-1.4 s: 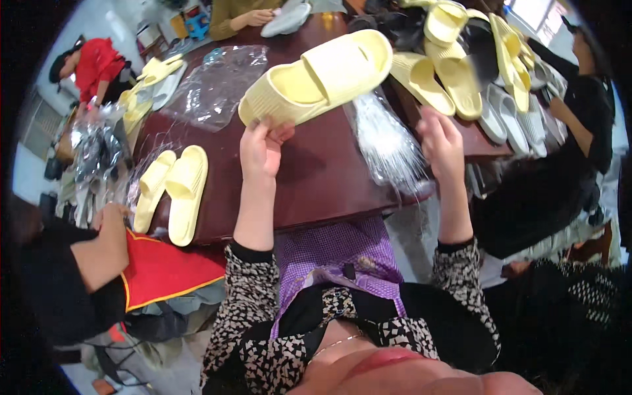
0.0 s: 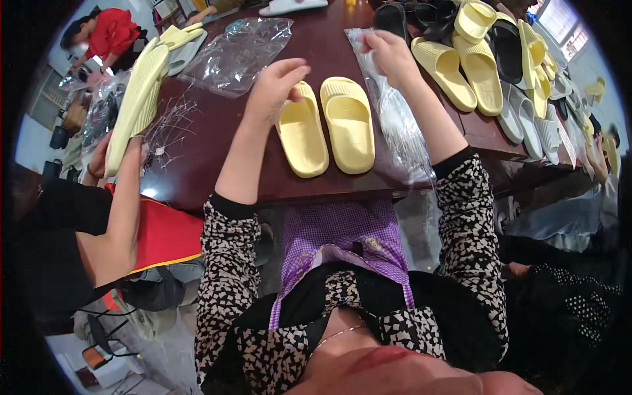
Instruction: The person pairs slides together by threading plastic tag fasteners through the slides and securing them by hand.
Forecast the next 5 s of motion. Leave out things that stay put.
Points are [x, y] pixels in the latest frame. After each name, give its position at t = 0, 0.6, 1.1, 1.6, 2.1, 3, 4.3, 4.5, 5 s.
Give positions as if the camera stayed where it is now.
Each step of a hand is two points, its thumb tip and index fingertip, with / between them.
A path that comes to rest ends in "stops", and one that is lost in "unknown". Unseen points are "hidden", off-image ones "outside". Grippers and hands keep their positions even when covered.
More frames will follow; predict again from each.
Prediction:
thin plastic tag fastener: hidden [305, 70] [340, 150] [342, 115] [359, 95] [309, 93] [313, 84] [323, 75] [334, 74]
left hand: [306, 71]/[306, 63] [334, 98]/[338, 95] [332, 172]/[328, 174] [329, 145]/[326, 147] [332, 134]/[331, 133] [341, 133]/[347, 127] [314, 101]/[314, 88] [318, 82]/[324, 74] [325, 76]/[330, 76]
right hand: [365, 36]/[357, 39] outside [353, 129]/[351, 118] [361, 100]/[360, 94] [362, 78]/[371, 78] [308, 94]/[304, 94] [314, 75]/[310, 73] [324, 74]/[320, 73] [342, 76]/[335, 72]

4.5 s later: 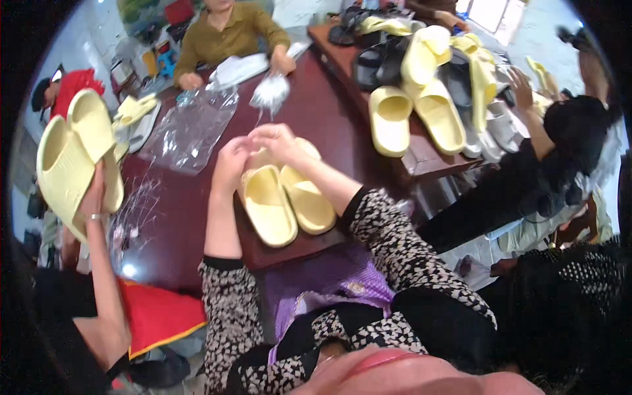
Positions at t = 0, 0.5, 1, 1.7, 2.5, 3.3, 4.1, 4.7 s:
thin plastic tag fastener: [251, 141] [258, 138] [260, 142] [259, 144] [264, 145] [255, 154] [260, 143] hidden
left hand: [248, 148]/[252, 140] [251, 143]/[255, 141] [256, 143]/[257, 141] [258, 143]/[258, 142] [260, 147]/[262, 146] [252, 153]/[254, 155] [241, 145]/[244, 146] [234, 134]/[238, 136]
right hand: [252, 140]/[249, 140] [264, 139]/[259, 137] [264, 143]/[264, 143] [264, 145]/[264, 146] [269, 145]/[268, 145] [257, 152]/[257, 150] [383, 77]/[376, 70] [302, 85]/[290, 87]

